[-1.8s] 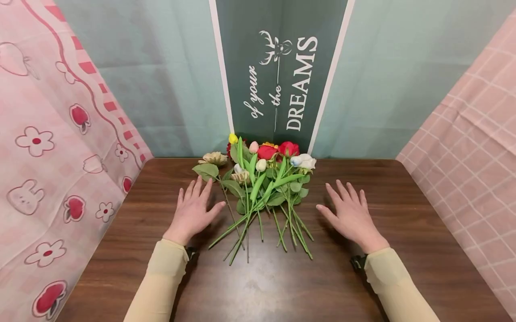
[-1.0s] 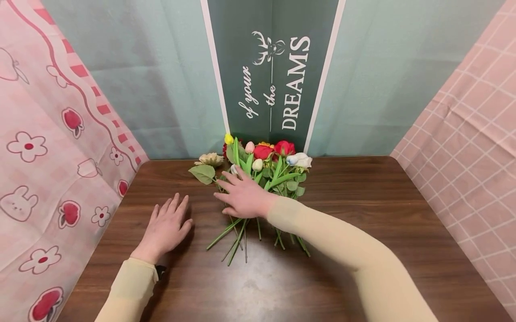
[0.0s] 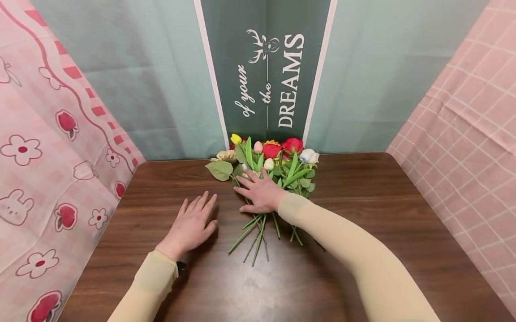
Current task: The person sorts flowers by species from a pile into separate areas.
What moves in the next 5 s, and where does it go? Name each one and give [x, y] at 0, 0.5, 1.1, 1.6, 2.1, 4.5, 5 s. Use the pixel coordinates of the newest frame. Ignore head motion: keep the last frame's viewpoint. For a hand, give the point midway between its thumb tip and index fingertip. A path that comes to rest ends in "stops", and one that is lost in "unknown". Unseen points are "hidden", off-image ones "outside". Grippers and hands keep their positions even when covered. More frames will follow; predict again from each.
pile of mixed artificial flowers: [272, 182] [301, 183] [338, 184] [368, 184] [380, 184] stops
blue and white tulip: hidden hidden hidden hidden hidden [418, 181] [319, 174]
cream tulip: [265, 207] [297, 208] [339, 210] [368, 210] [381, 208] stops
yellow tulip: [255, 176] [285, 177] [323, 178] [353, 178] [365, 177] stops
pink tulip: [267, 182] [296, 183] [334, 184] [365, 184] [378, 184] stops
beige flower with broad leaves: [238, 190] [269, 189] [306, 189] [336, 188] [347, 186] stops
left hand: [219, 209] [244, 212] [278, 213] unknown

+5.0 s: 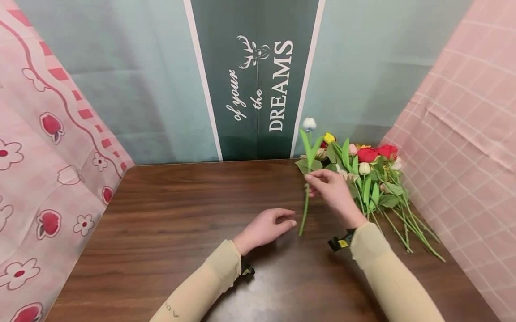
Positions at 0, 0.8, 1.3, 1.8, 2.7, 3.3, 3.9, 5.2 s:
blue and white tulip: [308, 177] [284, 183] [280, 186] [211, 191] [132, 210] stops
left hand: [301, 220] [287, 222] [285, 218] [205, 218] [127, 229] [225, 207] [312, 232] unknown
right hand: [313, 177] [289, 182] [285, 186] [265, 192] [228, 209] [284, 192] [369, 183] [383, 209]

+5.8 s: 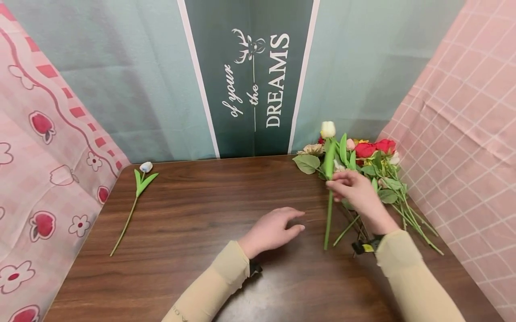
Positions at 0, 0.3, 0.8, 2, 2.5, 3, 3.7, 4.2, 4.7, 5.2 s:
cream tulip: [330, 186] [282, 182] [271, 184] [267, 188] [190, 195] [136, 211] [135, 213] [141, 204] stops
left hand: [310, 222] [287, 220] [280, 222] [273, 217] [190, 218] [134, 223] [132, 226] [166, 205] [282, 227] [346, 240]
right hand: [335, 182] [290, 175] [278, 178] [275, 180] [254, 194] [220, 216] [218, 221] [261, 200] [351, 172] [365, 188]

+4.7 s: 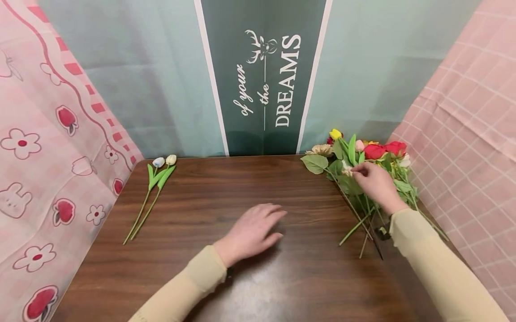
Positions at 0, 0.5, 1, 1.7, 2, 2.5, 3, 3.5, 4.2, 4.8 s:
yellow tulip: [362, 181] [362, 181] [363, 181] [295, 169] [256, 170] [253, 172] [255, 172] [239, 179] [138, 200] [139, 203]
left hand: [288, 224] [352, 239] [350, 238] [281, 180] [261, 171] [261, 171] [263, 174] [244, 180] [143, 195] [143, 194]
right hand: [359, 172] [373, 189] [373, 189] [305, 193] [270, 197] [264, 207] [262, 209] [258, 205] [212, 213] [230, 213]

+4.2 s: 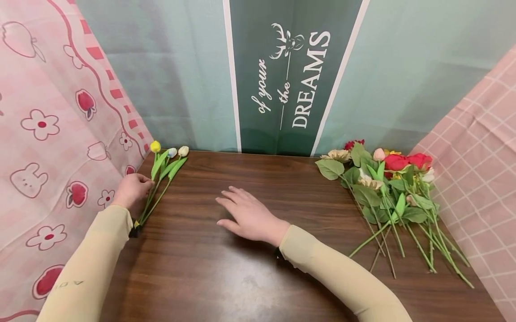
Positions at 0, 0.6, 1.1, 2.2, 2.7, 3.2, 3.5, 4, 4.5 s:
pink tulip: [388, 201] [388, 201] [388, 201] [390, 203] [380, 199] [290, 185] [282, 184] [278, 183] [224, 182]
left hand: [154, 185] [154, 185] [237, 191] [358, 259] [334, 229] [291, 183] [285, 181] [283, 181] [228, 177]
right hand: [222, 212] [241, 213] [323, 188] [401, 212] [383, 199] [298, 197] [285, 199] [278, 210] [259, 208]

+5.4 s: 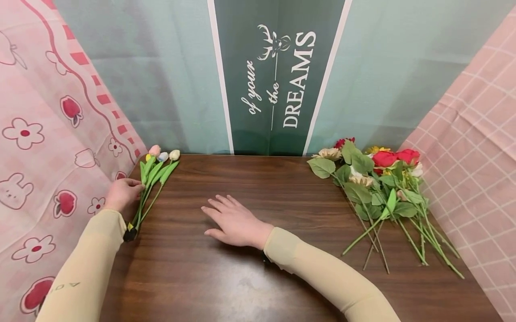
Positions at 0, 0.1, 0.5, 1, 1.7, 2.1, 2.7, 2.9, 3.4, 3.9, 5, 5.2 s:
beige flower with broad leaves: [347, 194] [347, 194] [347, 194] [347, 194] [347, 194] [347, 194] [338, 191] [333, 190] [290, 180] [264, 179] [207, 186] [191, 188]
left hand: [144, 187] [144, 188] [144, 189] [175, 171] [323, 234] [344, 244] [341, 242] [336, 233] [285, 187] [274, 183] [213, 190] [197, 191]

